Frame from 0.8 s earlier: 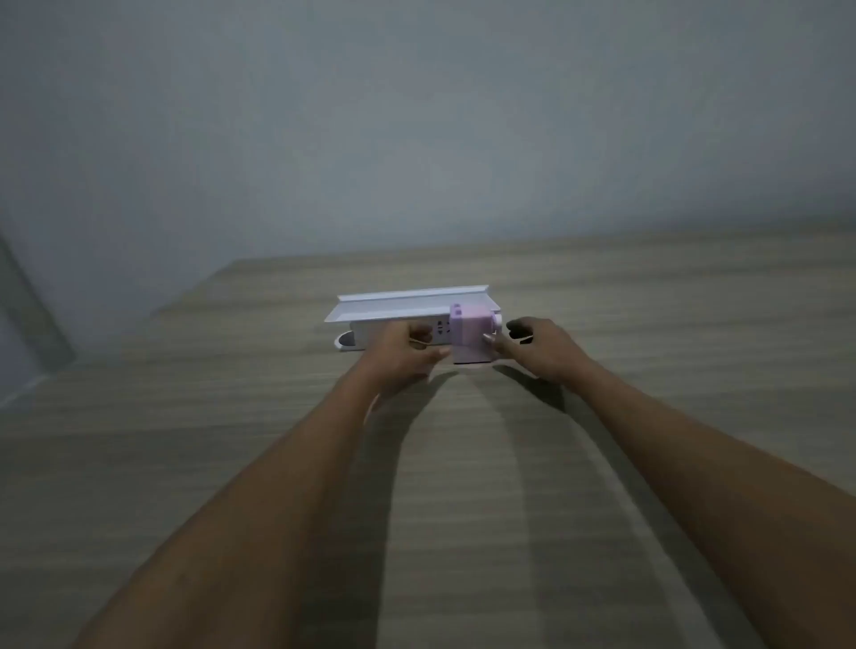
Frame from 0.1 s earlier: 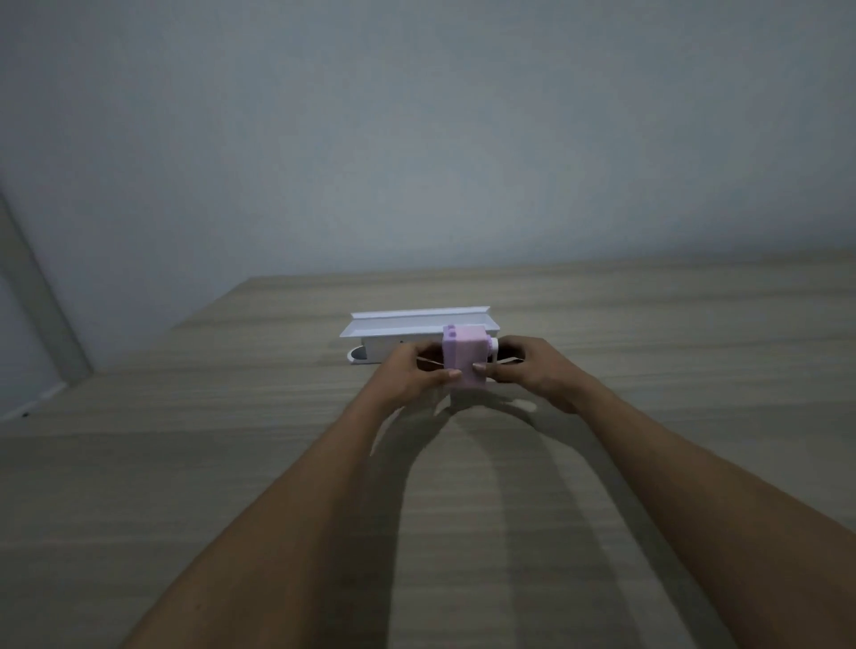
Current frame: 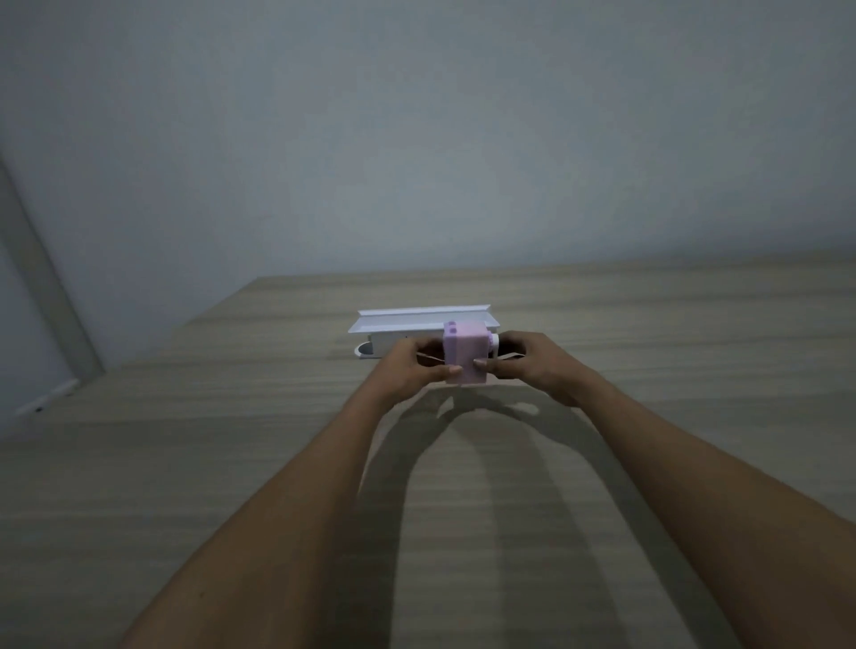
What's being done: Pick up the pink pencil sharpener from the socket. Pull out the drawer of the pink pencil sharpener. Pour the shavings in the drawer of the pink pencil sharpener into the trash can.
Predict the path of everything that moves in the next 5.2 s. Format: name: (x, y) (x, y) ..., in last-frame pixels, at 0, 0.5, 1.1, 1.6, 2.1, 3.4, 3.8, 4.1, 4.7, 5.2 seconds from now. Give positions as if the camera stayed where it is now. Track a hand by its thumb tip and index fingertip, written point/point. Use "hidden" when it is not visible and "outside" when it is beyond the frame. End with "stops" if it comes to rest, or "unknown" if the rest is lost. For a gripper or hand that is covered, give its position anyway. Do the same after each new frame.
pink pencil sharpener: (467, 351) (465, 433) (481, 510) (485, 511) stops
pink sharpener shavings drawer: (460, 373) (456, 467) (469, 549) (420, 540) (402, 467) hidden outside outside outside outside
left hand: (458, 375)/(454, 351) (449, 470)/(447, 428) (465, 566)/(455, 506) (406, 568)/(393, 501) (381, 502)/(373, 439) unknown
right hand: (480, 367)/(478, 353) (487, 460)/(480, 424) (504, 542)/(497, 496) (507, 547)/(503, 504) (512, 493)/(514, 418) unknown

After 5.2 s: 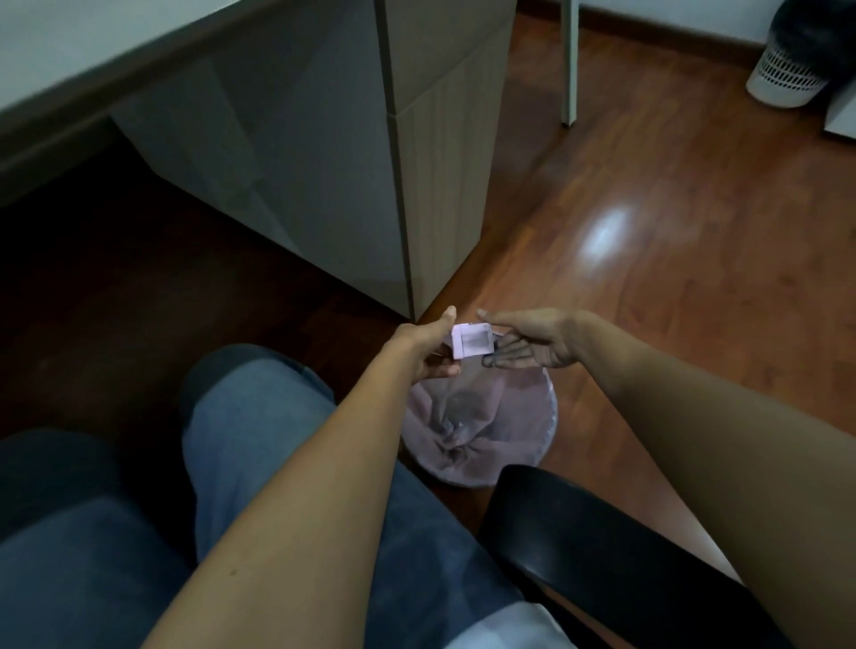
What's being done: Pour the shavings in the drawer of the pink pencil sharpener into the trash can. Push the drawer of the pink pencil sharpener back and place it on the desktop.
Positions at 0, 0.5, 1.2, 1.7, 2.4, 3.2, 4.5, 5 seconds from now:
pink sharpener shavings drawer: (472, 340) (449, 302) (373, 36) outside hidden outside outside outside
left hand: (459, 309)/(458, 342) (439, 317)/(430, 294) (366, 69)/(335, 11) outside unknown
right hand: (472, 315)/(487, 350) (468, 320)/(459, 290) (411, 88)/(390, 11) outside unknown

